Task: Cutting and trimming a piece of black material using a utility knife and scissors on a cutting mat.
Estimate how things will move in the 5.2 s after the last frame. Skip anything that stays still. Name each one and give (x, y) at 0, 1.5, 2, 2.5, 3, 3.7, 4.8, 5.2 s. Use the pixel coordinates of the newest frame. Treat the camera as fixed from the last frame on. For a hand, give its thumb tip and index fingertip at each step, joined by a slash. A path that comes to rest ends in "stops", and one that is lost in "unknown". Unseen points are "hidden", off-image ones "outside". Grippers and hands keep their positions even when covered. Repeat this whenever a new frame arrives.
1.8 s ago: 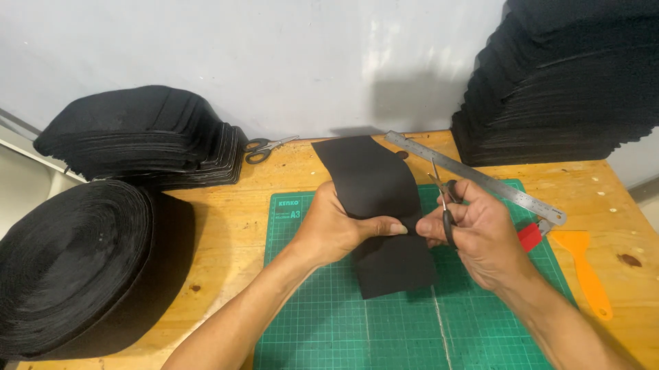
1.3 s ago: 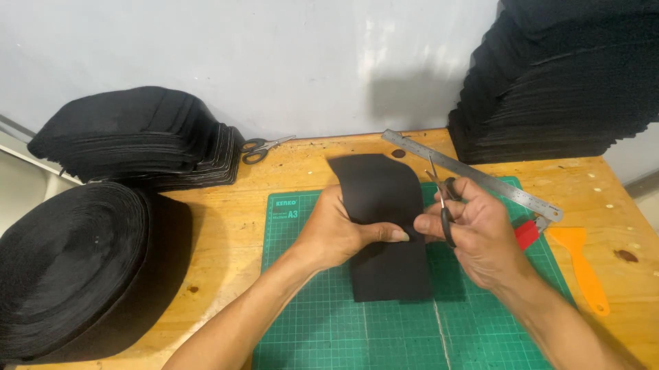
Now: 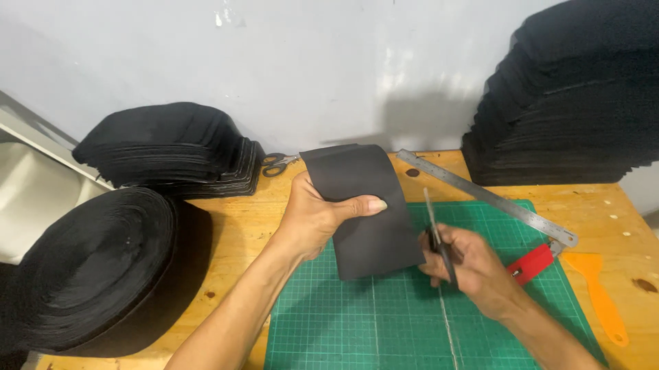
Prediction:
black rectangular fabric piece: (364, 214) (392, 210) (402, 235) (392, 239) (401, 243) (369, 212) (375, 227) (380, 230)
black-handled scissors: (437, 238) (467, 228) (469, 220) (487, 208) (473, 213) (442, 248) (431, 252) (429, 253)
left hand: (380, 206)/(368, 187) (411, 227)/(393, 194) (423, 235)/(417, 216) (407, 215)/(400, 201) (409, 220)/(400, 199) (375, 195)/(363, 178) (382, 206)/(367, 194) (386, 210)/(371, 197)
right hand: (419, 265)/(427, 257) (426, 254)/(445, 224) (435, 235)/(457, 213) (453, 227)/(474, 208) (444, 233)/(465, 215) (422, 274)/(416, 274) (412, 276)/(394, 259) (410, 277)/(406, 278)

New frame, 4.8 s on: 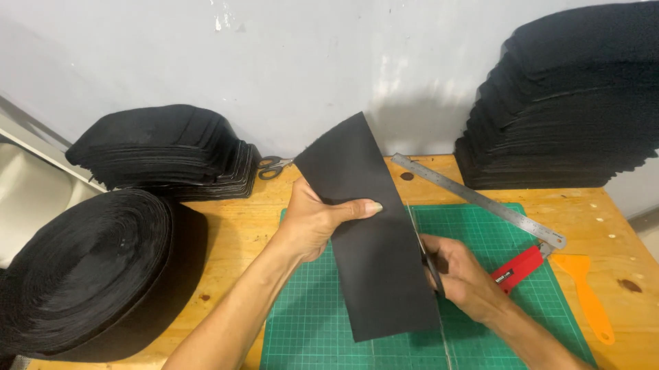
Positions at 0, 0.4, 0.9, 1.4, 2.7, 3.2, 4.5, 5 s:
black rectangular fabric piece: (371, 228) (376, 231) (374, 230) (377, 234) (389, 264) (393, 272) (392, 257) (390, 259)
black-handled scissors: (425, 253) (423, 255) (425, 245) (424, 245) (470, 212) (458, 221) (431, 259) (427, 254)
left hand: (378, 208)/(363, 195) (381, 211)/(366, 199) (380, 211)/(364, 201) (387, 219)/(374, 205) (400, 233)/(396, 226) (409, 240)/(405, 231) (391, 210)/(381, 214) (395, 214)/(388, 204)
right hand: (407, 277)/(390, 260) (405, 277)/(401, 279) (408, 259)/(406, 264) (407, 260)/(424, 276) (442, 227)/(457, 214) (429, 238)/(450, 221) (401, 274)/(397, 275) (408, 269)/(410, 277)

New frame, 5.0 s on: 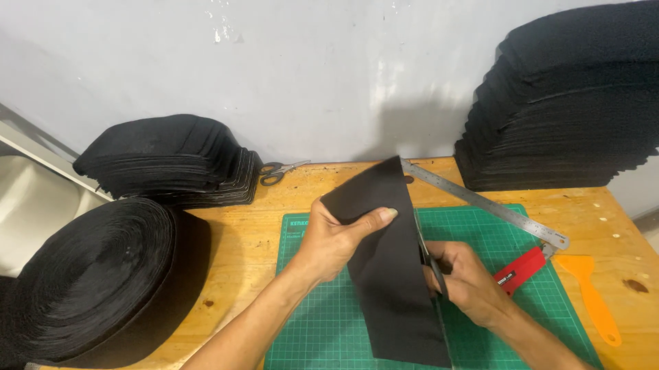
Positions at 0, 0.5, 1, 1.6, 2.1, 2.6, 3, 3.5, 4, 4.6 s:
black rectangular fabric piece: (389, 261) (395, 259) (391, 250) (397, 281) (392, 288) (386, 286) (383, 278) (384, 239) (370, 228) (375, 240)
black-handled scissors: (427, 255) (431, 259) (428, 246) (427, 308) (432, 308) (424, 304) (414, 298) (429, 234) (431, 231) (420, 251)
left hand: (393, 215)/(386, 206) (395, 215)/(385, 212) (394, 214)/(383, 206) (411, 275)/(420, 228) (407, 276)/(404, 260) (402, 273)/(401, 253) (399, 265)/(394, 246) (380, 204)/(376, 196) (380, 213)/(367, 200) (383, 218)/(370, 204)
right hand: (409, 270)/(411, 279) (413, 274)/(401, 273) (409, 262)/(417, 275) (415, 309)/(410, 304) (407, 337)/(412, 321) (397, 324)/(410, 319) (401, 309)/(402, 298) (425, 250)/(419, 253) (431, 243)/(416, 245) (413, 258)/(409, 270)

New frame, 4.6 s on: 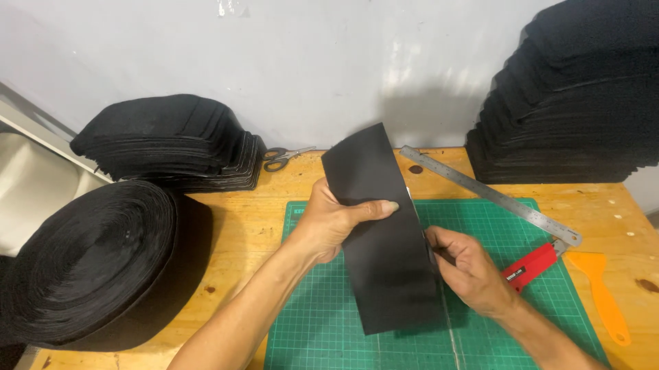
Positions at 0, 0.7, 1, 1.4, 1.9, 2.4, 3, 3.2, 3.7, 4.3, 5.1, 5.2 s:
black rectangular fabric piece: (383, 230) (402, 273) (402, 275) (403, 280) (391, 250) (398, 250) (404, 254) (403, 255) (405, 261) (406, 262) (381, 265) (367, 259)
black-handled scissors: (428, 243) (450, 216) (461, 209) (462, 211) (465, 207) (432, 246) (436, 244) (436, 244) (439, 241) (442, 228) (441, 227) (437, 231)
left hand: (393, 208)/(379, 193) (432, 245)/(427, 228) (423, 226)/(412, 222) (429, 240)/(416, 239) (397, 199)/(389, 198) (390, 192)/(384, 191) (400, 200)/(396, 195) (403, 204)/(399, 198) (410, 209)/(403, 204) (412, 211)/(408, 198) (402, 247)/(389, 202) (393, 225)/(378, 196)
right hand: (421, 250)/(416, 262) (428, 232)/(447, 203) (437, 232)/(457, 209) (437, 232)/(457, 208) (448, 229)/(452, 212) (422, 252)/(417, 259) (425, 246)/(414, 254) (425, 244)/(424, 257) (427, 243)/(419, 247) (432, 239)/(442, 253) (426, 247)/(434, 236) (423, 251)/(430, 239)

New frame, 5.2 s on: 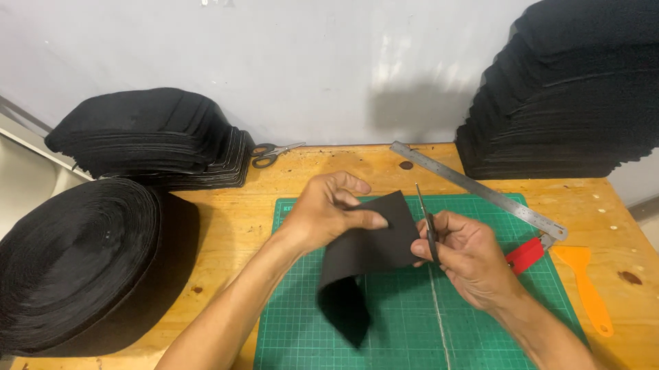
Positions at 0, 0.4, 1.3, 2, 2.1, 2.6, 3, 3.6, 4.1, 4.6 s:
black rectangular fabric piece: (358, 257) (354, 266) (387, 249) (354, 263) (354, 260) (342, 199) (344, 199) (348, 203) (356, 210) (362, 220)
black-handled scissors: (428, 228) (428, 233) (442, 228) (425, 231) (431, 230) (420, 238) (413, 245) (421, 242) stops
left hand: (384, 222)/(369, 193) (395, 249)/(373, 218) (412, 282)/(413, 219) (403, 244)/(412, 214) (400, 236)/(396, 219) (374, 199)/(367, 185) (375, 200)/(365, 189) (379, 206)/(375, 186) (387, 215)/(381, 198) (397, 225)/(387, 212)
right hand: (414, 248)/(421, 236) (412, 249)/(423, 239) (423, 246)/(435, 234) (409, 247)/(431, 249) (414, 244)/(422, 237) (411, 255)/(406, 261) (407, 262)/(405, 266) (418, 259)/(410, 266) (411, 255)/(413, 267) (411, 253)/(393, 243)

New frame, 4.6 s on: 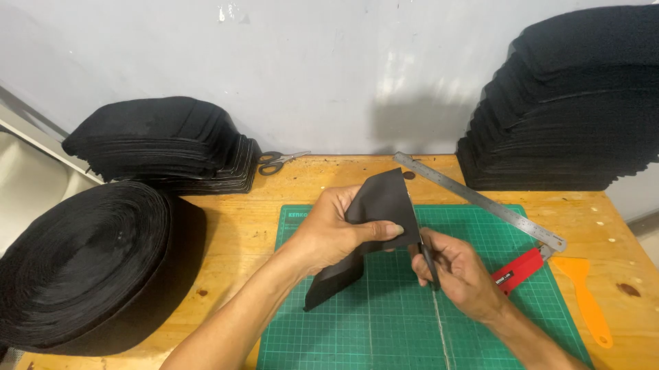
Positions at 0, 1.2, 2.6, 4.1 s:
black rectangular fabric piece: (366, 226) (360, 238) (364, 252) (380, 282)
black-handled scissors: (424, 247) (426, 251) (428, 252) (444, 229)
left hand: (399, 231)/(390, 218) (382, 205)/(367, 204) (393, 221)/(379, 220) (415, 256)/(398, 260)
right hand: (412, 259)/(395, 250) (414, 264)/(402, 259) (417, 262)/(415, 266) (422, 247)/(448, 223)

